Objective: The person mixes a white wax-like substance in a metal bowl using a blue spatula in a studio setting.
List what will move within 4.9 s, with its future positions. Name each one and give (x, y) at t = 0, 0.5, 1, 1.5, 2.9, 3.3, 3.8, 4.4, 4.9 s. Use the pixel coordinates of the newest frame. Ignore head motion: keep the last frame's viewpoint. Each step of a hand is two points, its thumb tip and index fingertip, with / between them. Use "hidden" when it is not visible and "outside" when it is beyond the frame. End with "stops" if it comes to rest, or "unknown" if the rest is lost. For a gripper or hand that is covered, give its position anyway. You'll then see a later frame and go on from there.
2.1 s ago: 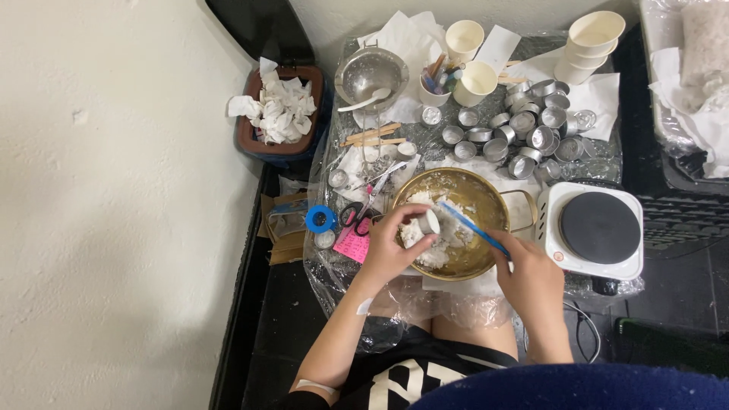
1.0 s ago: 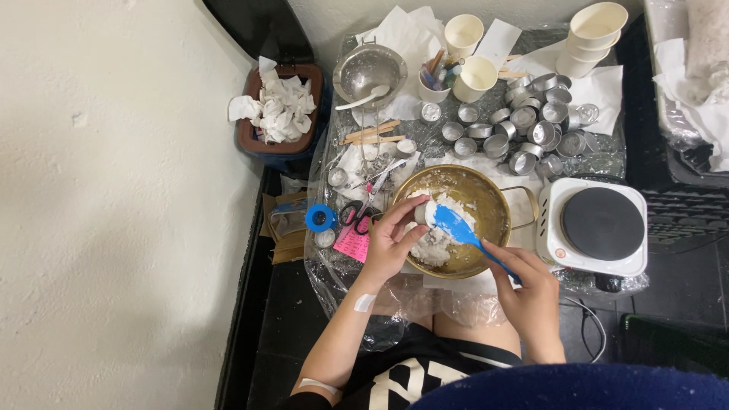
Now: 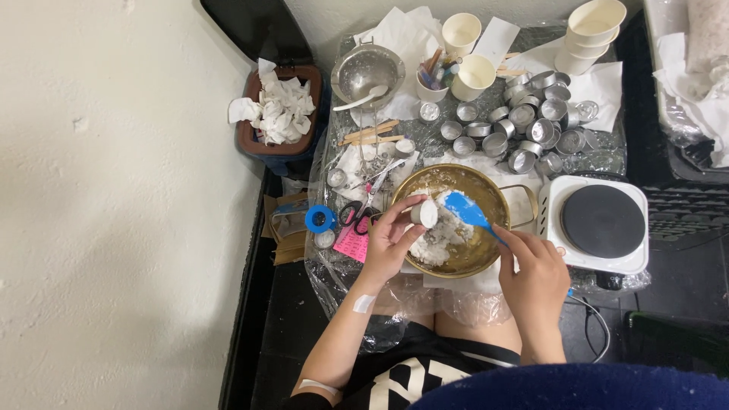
blue spatula: (501, 240) (505, 255) stops
small metal tealight cup: (425, 213) (437, 223) (435, 224) (437, 226) (433, 223) (434, 224) (432, 222) (437, 225) (442, 224)
left hand: (424, 229)/(420, 198) (436, 240)/(432, 208) (433, 239)/(432, 209) (432, 239)/(433, 209) (435, 237)/(433, 227) (432, 242)/(440, 235) (429, 236)/(425, 208) (432, 236)/(430, 214) (438, 240)/(432, 211)
right hand: (502, 244)/(495, 228) (452, 243)/(467, 194) (453, 257)/(460, 213) (455, 255)/(465, 217) (475, 276)/(476, 222) (527, 252)/(486, 216) (468, 274)/(490, 219) (449, 276)/(468, 238) (467, 257)/(485, 243)

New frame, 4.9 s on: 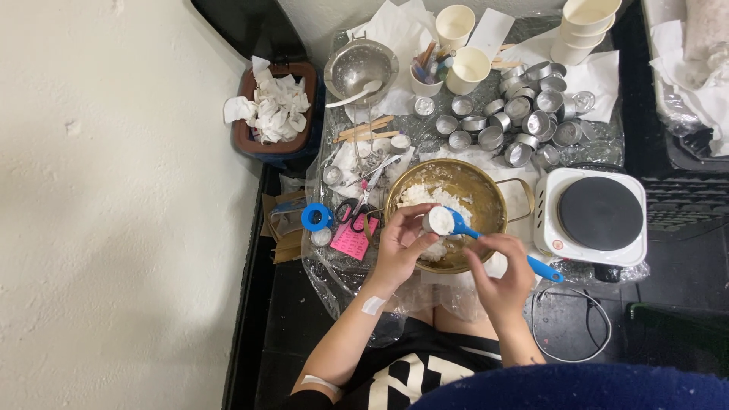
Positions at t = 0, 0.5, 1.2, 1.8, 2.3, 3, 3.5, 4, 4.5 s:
blue spatula: (501, 247) (501, 247) (501, 247) (501, 247) (501, 247) (501, 247) (490, 241) (520, 236) (496, 230)
small metal tealight cup: (440, 220) (443, 226) (444, 229) (451, 240) (430, 217) hidden hidden (416, 135) (416, 135)
small metal tealight cup: (447, 123) (447, 123) (447, 123) (447, 123) (447, 123) (447, 123) (442, 118) (407, 198) (401, 206)
left hand: (435, 237)/(429, 208) (440, 245)/(431, 215) (443, 250)/(430, 220) (450, 255)/(445, 228) (439, 235)/(426, 199) (427, 148)/(423, 118) (446, 133)/(439, 105) (418, 213)/(402, 183) (413, 217)/(391, 192)
right hand: (466, 253)/(483, 238) (465, 253)/(456, 234) (467, 254)/(458, 231) (465, 248)/(452, 226) (471, 232)/(479, 229) (449, 240)/(461, 238) (522, 271)/(527, 242) (561, 230)/(561, 225) (530, 230)/(530, 226)

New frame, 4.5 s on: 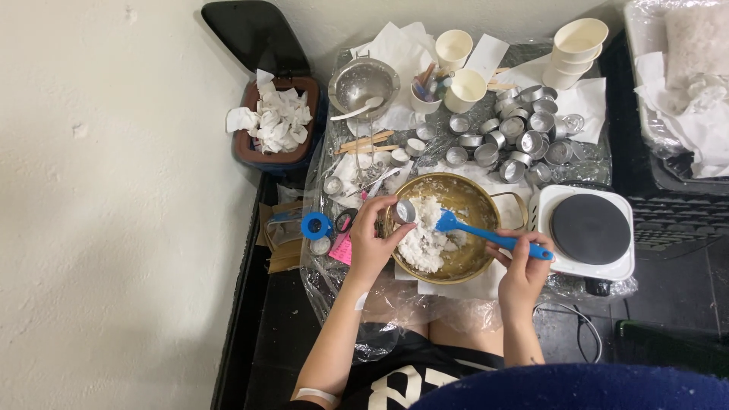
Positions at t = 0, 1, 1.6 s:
blue spatula: (493, 237) (497, 261) (512, 267)
small metal tealight cup: (403, 211) (438, 212) (433, 208)
left hand: (413, 224)/(393, 199) (444, 223)/(430, 201) (433, 217)/(410, 203)
right hand: (525, 239)/(524, 236) (528, 299)/(531, 287) (555, 300)/(555, 285)

